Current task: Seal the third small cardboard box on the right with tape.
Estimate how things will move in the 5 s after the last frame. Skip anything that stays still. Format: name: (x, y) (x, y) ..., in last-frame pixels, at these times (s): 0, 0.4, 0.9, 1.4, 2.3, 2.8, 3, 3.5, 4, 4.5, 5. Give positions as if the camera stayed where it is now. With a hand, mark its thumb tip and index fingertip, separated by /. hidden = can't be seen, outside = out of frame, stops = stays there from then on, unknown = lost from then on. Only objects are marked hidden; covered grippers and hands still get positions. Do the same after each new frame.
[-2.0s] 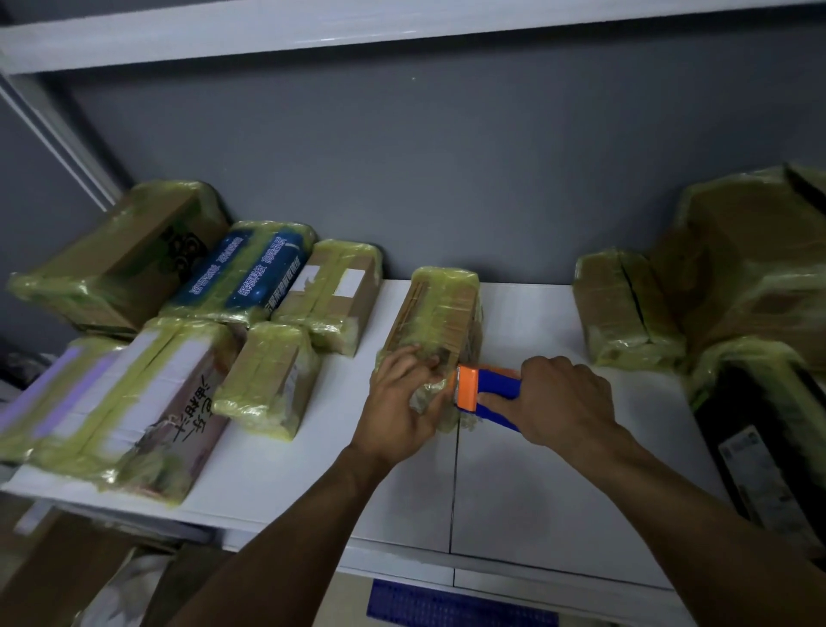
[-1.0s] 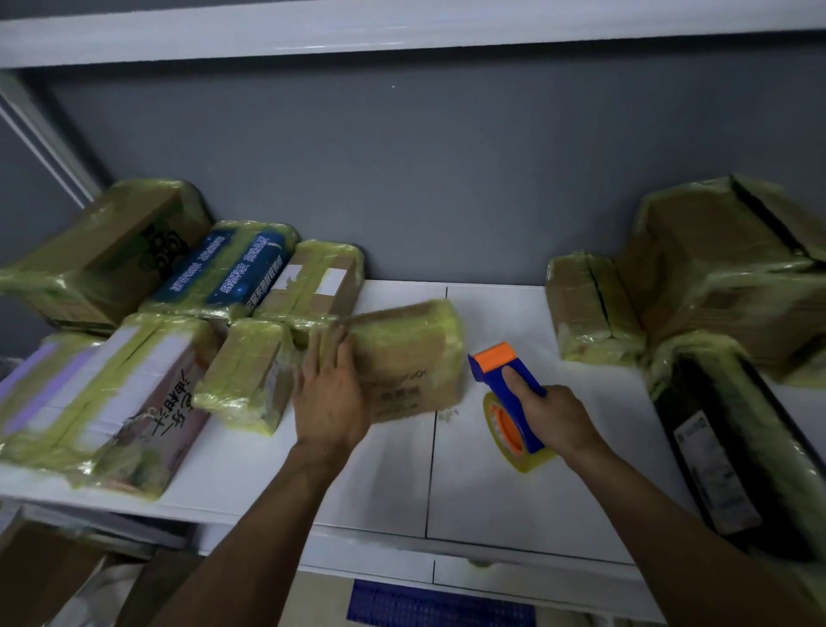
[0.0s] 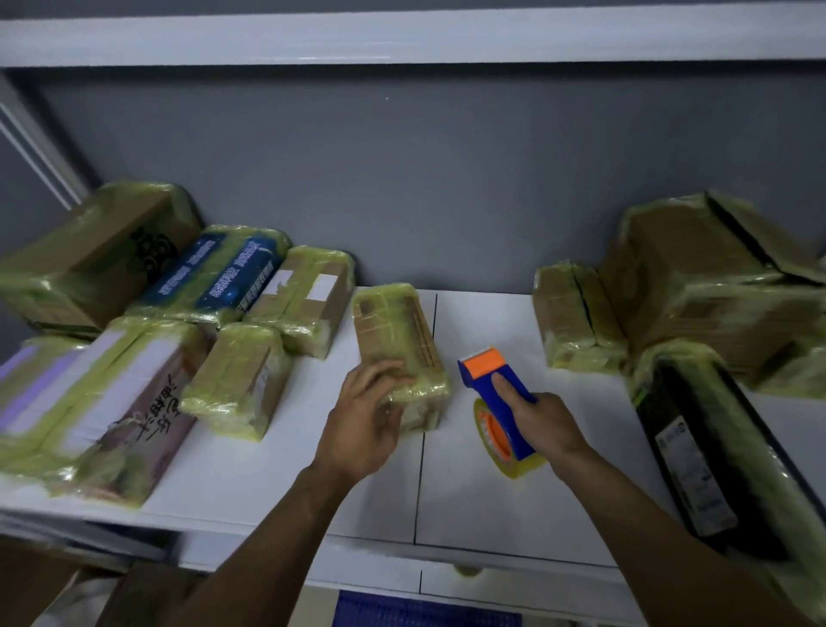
blue and orange tape dispenser: (501, 407) (493, 370) (478, 388) (473, 394) (448, 376) (432, 367) (430, 368) (427, 367) (437, 370) (439, 367) (453, 368)
small taped cardboard box with print and labels: (399, 352) (400, 330) stops
left hand: (400, 406)/(412, 378) (413, 349)/(404, 320) (414, 359)/(424, 354) (406, 355)/(409, 361) (328, 365)/(328, 368) (348, 369)/(339, 367) (357, 367)/(353, 367) (359, 362)/(355, 349) (375, 377)/(375, 352) (380, 381)/(379, 360) (375, 379)/(377, 359)
right hand: (497, 376)/(504, 414) (490, 354)/(509, 387) (474, 382)/(498, 395) (470, 396)/(489, 395) (429, 376)/(475, 373) (406, 372)/(462, 349) (404, 372)/(459, 354) (404, 373)/(455, 350) (412, 373)/(462, 354) (419, 374)/(461, 353) (430, 377)/(478, 354)

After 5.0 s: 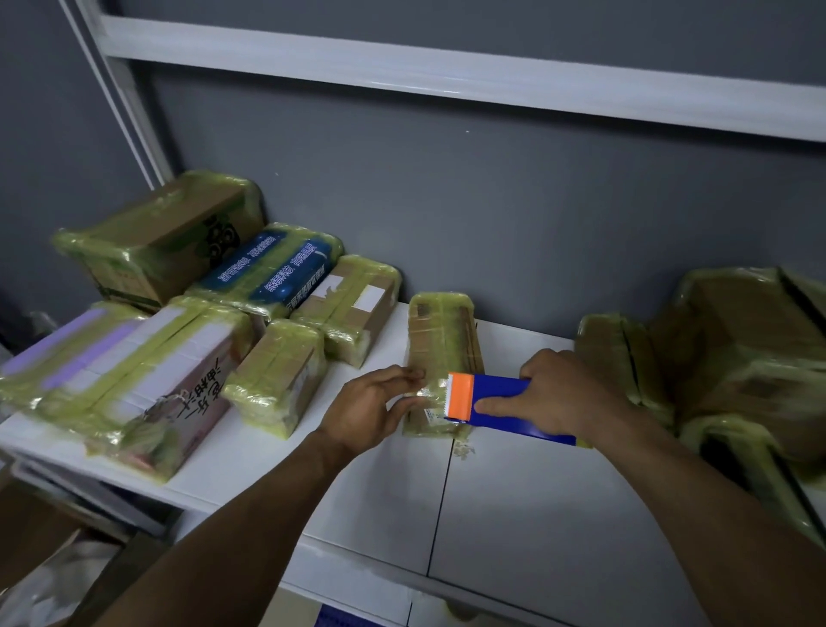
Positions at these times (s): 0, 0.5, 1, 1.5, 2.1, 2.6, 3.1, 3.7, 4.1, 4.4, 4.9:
blue and orange tape dispenser: (497, 403) (513, 396) (512, 399) (530, 416) (523, 419) (538, 425) (539, 426) (551, 441) (535, 444) (525, 441) (512, 456)
small taped cardboard box with print and labels: (443, 357) (439, 356) (441, 353) (447, 361) (444, 359) (440, 355) (444, 354) (452, 355) (447, 353) (450, 352) (462, 374)
left hand: (415, 400)/(420, 380) (413, 404)/(429, 379) (430, 397)/(446, 373) (412, 401)/(441, 377) (449, 407)/(458, 382) (432, 402)/(444, 388) (447, 402)/(442, 390) (471, 403)/(444, 392) (475, 399)/(431, 353) (476, 412)/(433, 363) (484, 442)/(444, 380)
right hand: (474, 409)/(524, 394) (491, 399)/(538, 383) (492, 404)/(534, 387) (504, 417)/(557, 406) (500, 416)/(548, 413) (517, 425)/(565, 416) (518, 422)/(561, 423) (529, 437)/(579, 439) (515, 440)/(562, 447) (504, 439)/(552, 445) (489, 448)/(542, 461)

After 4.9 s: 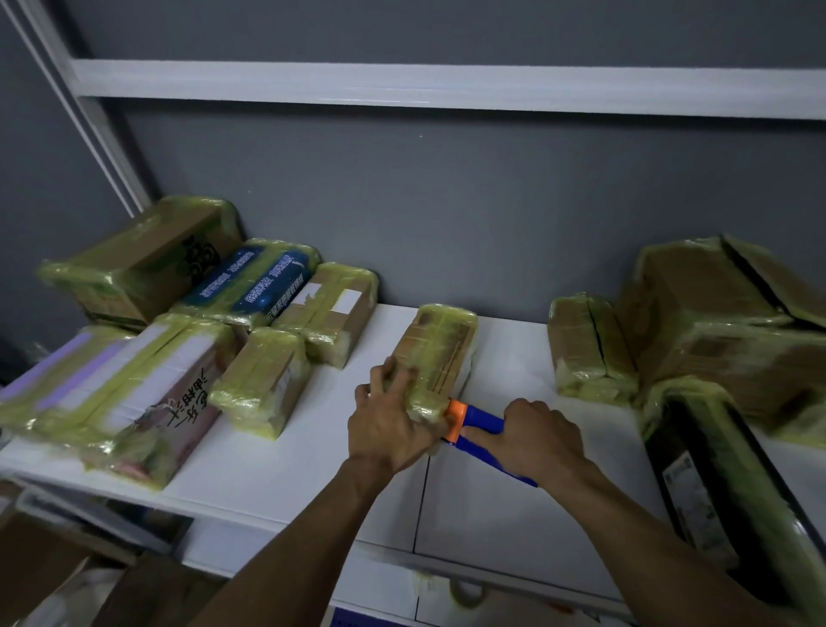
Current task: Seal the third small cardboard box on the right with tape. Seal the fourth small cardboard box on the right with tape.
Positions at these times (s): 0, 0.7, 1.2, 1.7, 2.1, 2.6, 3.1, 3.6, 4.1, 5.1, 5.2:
blue and orange tape dispenser: (483, 432) (483, 431) (486, 425) (479, 401) (515, 387) (633, 388) (659, 400) (579, 398) (586, 389) (598, 427) (600, 424)
small taped cardboard box with print and labels: (434, 362) (434, 370) (403, 356) (384, 306) (392, 294) (390, 306) stops
small plain cardboard box with yellow tape: (592, 348) (592, 348) (592, 348) (592, 348) (592, 348) (592, 348) (573, 365) (510, 388) (520, 441) (575, 490) (575, 490)
left hand: (454, 421)/(415, 368) (449, 427)/(412, 373) (416, 408)/(378, 364) (396, 348)/(365, 306) (415, 333)/(370, 280) (567, 387)/(559, 352) (540, 401)/(552, 391) (522, 427)/(484, 391) (478, 470)/(482, 416) (510, 416)/(525, 424) (512, 421)/(528, 427)
right hand: (461, 426)/(512, 435) (470, 422)/(516, 438) (469, 398)/(498, 433) (469, 374)/(489, 413) (506, 358)/(521, 399) (637, 359)/(631, 403) (663, 367)/(647, 411) (577, 365)/(579, 406) (578, 356)/(586, 389) (589, 413)/(591, 426) (590, 411)/(593, 420)

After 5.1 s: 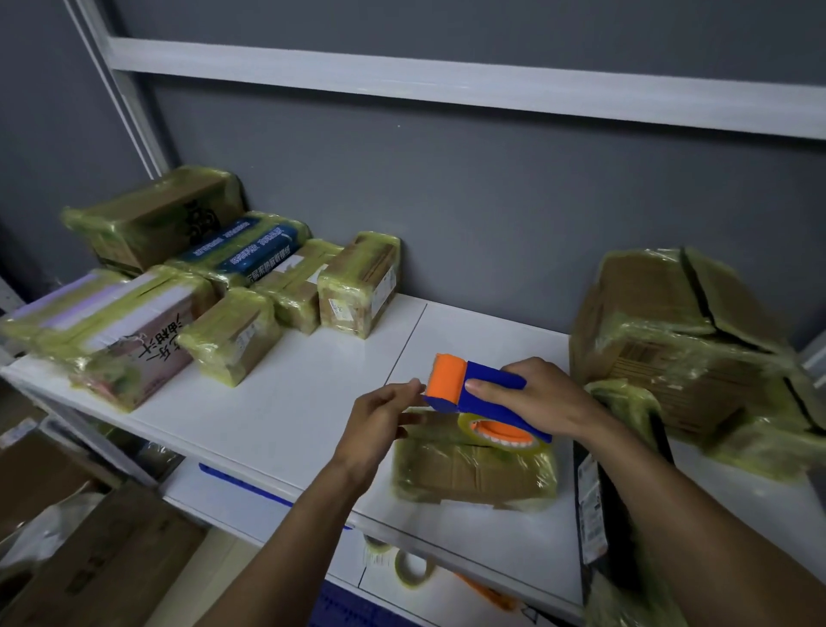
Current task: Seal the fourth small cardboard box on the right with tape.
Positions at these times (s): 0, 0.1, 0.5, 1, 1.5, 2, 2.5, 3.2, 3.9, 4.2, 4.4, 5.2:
blue and orange tape dispenser: (488, 401) (490, 399) (489, 398) (486, 403) (484, 412) (472, 428) (472, 431) (458, 422) (480, 423) (454, 427) (455, 425) (462, 427)
small plain cardboard box with yellow tape: (472, 462) (472, 462) (472, 462) (472, 462) (472, 462) (472, 462) (472, 462) (458, 463) (459, 460) (444, 459) (444, 458) (432, 450)
left hand: (414, 382)/(430, 393) (415, 387)/(430, 395) (417, 389)/(428, 390) (384, 388)/(387, 401) (350, 414)/(352, 428) (372, 453)/(371, 462) (397, 453)/(378, 457) (393, 428)/(404, 436) (384, 430)/(391, 413) (371, 426)/(381, 406) (398, 450)/(398, 406) (412, 478)/(397, 406)
right hand: (472, 383)/(492, 403) (474, 382)/(492, 398) (479, 384)/(494, 395) (467, 394)/(490, 403) (454, 400)/(500, 406) (438, 420)/(490, 406) (438, 420)/(493, 413) (445, 430)/(451, 391) (471, 428)/(466, 394) (445, 434)/(450, 405) (445, 431)/(445, 397) (450, 431)/(457, 421)

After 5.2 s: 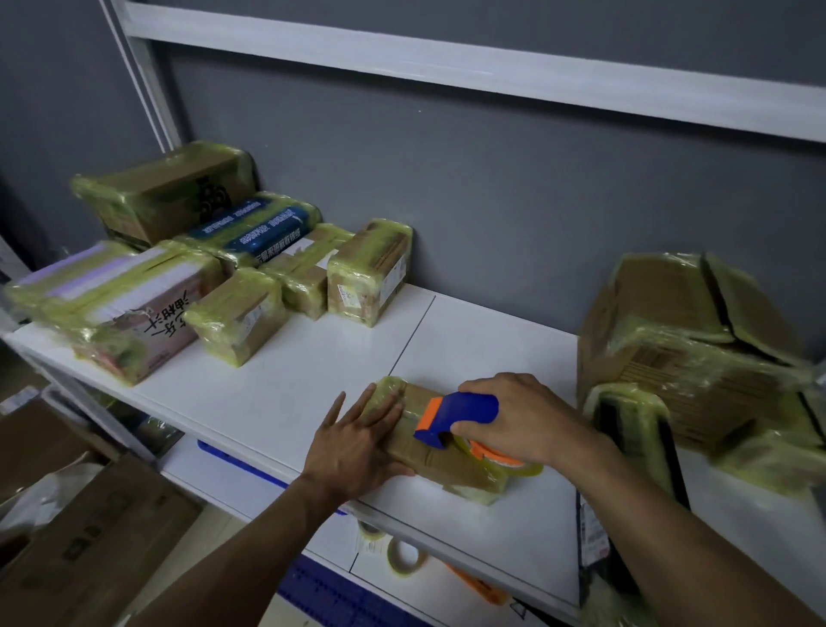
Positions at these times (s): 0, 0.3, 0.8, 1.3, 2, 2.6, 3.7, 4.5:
blue and orange tape dispenser: (470, 421) (470, 418) (484, 413) (491, 420) (514, 434) (490, 428) (507, 435) (513, 450)
small plain cardboard box with yellow tape: (436, 442) (438, 442) (438, 439) (435, 437) (426, 433) (410, 416) (410, 409) (414, 398)
left hand: (414, 469)/(403, 397) (439, 482)/(420, 402) (436, 473)/(416, 405) (446, 486)/(423, 398) (447, 480)/(432, 408) (454, 478)/(440, 397) (461, 466)/(451, 407) (456, 460)/(455, 398)
right hand: (458, 425)/(464, 415) (459, 411)/(455, 381) (474, 416)/(474, 387) (474, 420)/(478, 394) (500, 431)/(502, 403) (477, 429)/(485, 406) (499, 438)/(498, 413) (504, 464)/(497, 435)

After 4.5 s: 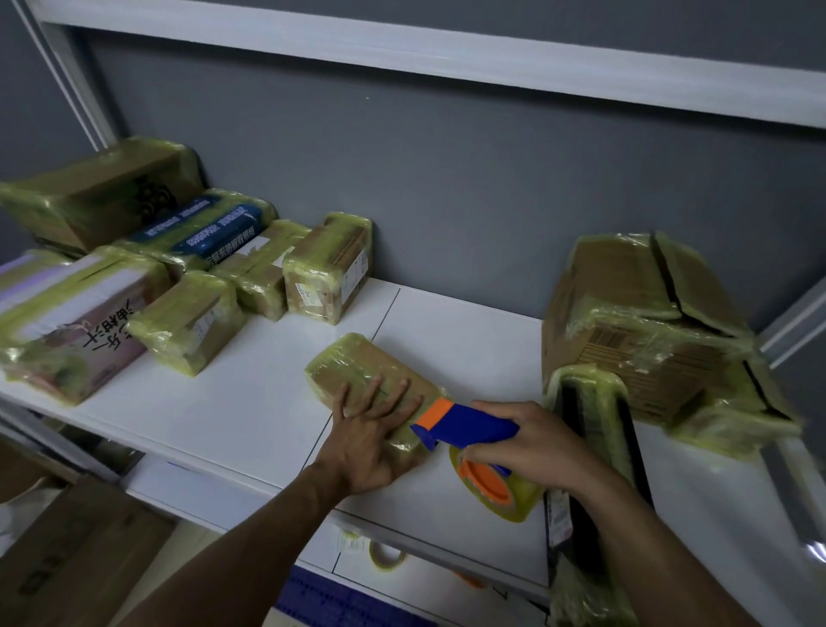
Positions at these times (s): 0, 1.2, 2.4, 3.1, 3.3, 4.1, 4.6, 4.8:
blue and orange tape dispenser: (475, 441) (462, 455) (447, 440) (473, 430) (484, 435) (460, 410) (453, 412) (461, 413)
small plain cardboard box with yellow tape: (376, 396) (366, 383) (362, 381) (343, 380) (354, 376) (393, 374) stops
left hand: (422, 455)/(420, 392) (395, 443)/(400, 386) (397, 438)/(402, 389) (379, 433)/(380, 390) (371, 427)/(388, 389) (396, 358)/(411, 376) (395, 380)/(408, 383) (393, 362)/(412, 383)
right hand: (466, 456)/(459, 427) (444, 462)/(443, 444) (425, 451)/(437, 432) (460, 419)/(471, 422) (463, 428)/(476, 444) (449, 417)/(469, 428) (451, 422)/(463, 425) (459, 420)/(467, 423)

